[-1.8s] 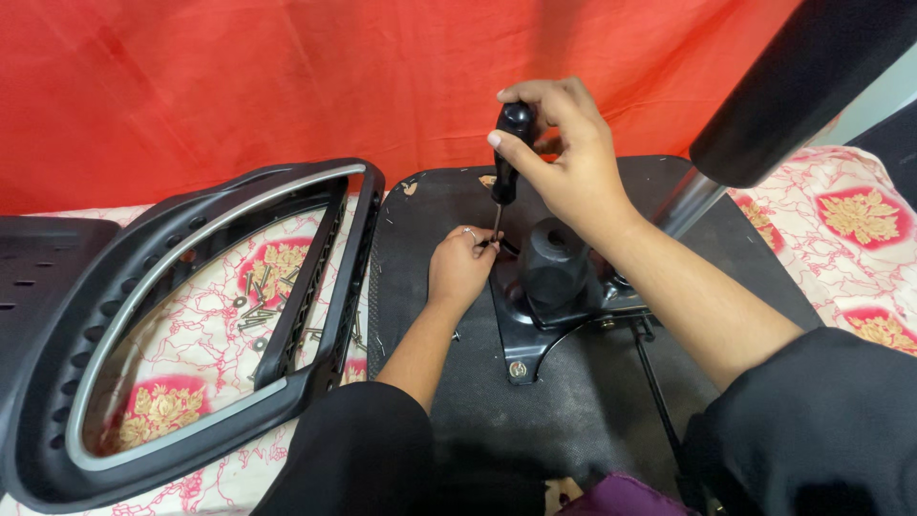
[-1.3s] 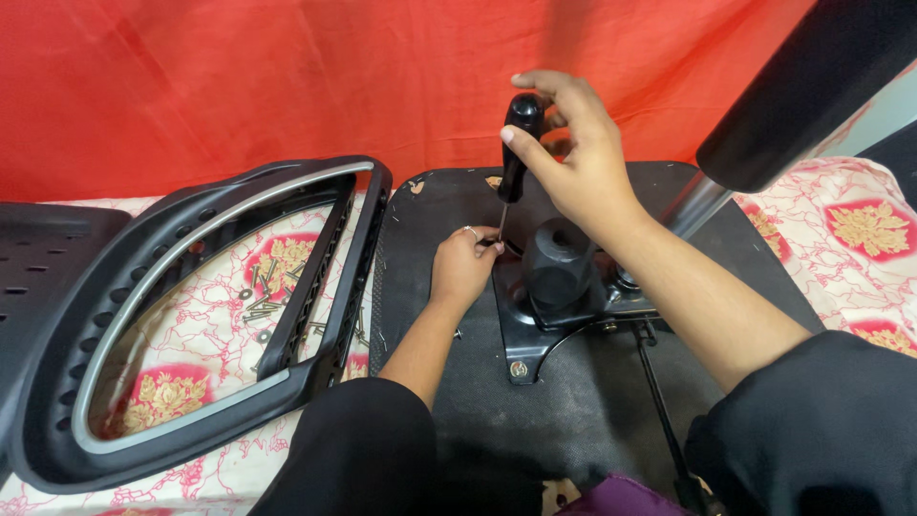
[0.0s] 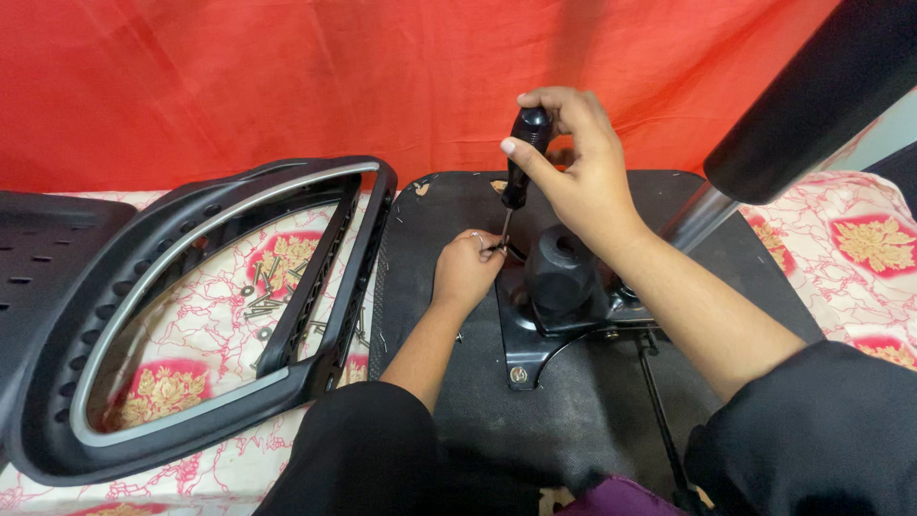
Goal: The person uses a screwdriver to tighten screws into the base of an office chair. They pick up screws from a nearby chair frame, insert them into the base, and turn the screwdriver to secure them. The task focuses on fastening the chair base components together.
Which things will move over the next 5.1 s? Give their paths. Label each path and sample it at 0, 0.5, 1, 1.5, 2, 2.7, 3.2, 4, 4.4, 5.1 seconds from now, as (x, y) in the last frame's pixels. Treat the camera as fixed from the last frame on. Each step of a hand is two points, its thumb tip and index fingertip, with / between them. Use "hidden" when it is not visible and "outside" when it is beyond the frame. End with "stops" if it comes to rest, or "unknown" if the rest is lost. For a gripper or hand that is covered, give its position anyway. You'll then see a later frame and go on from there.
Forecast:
black-handled screwdriver: (521, 165) (523, 162) (525, 161) (519, 163) (513, 155) (495, 159) (496, 159) (510, 161) (517, 164) (510, 159)
right hand: (511, 149)/(527, 103) (515, 143)/(527, 100) (518, 146)/(530, 95) (517, 149)/(529, 102) (519, 130)/(518, 85) (502, 142)/(492, 90) (503, 147)/(495, 93) (518, 142)/(516, 93) (507, 146)/(524, 103) (522, 138)/(515, 95)

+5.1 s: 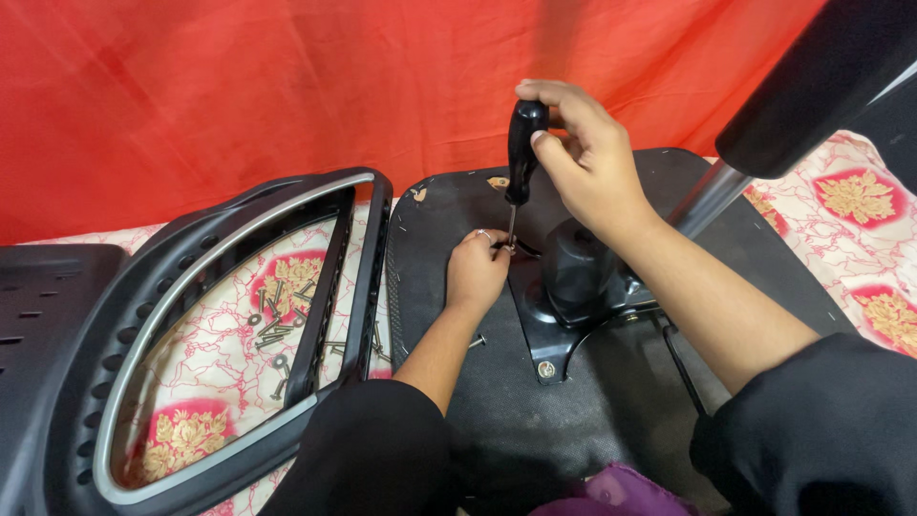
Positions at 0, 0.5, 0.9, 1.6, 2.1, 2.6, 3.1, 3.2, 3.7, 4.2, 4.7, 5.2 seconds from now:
right hand: (532, 138)/(521, 95) (547, 139)/(541, 96) (523, 141)/(535, 102) (531, 138)/(525, 93) (534, 144)/(527, 97) (527, 145)/(526, 99) (523, 142)/(516, 96) (516, 143)/(521, 97) (517, 146)/(513, 95) (518, 145)/(518, 91) stops

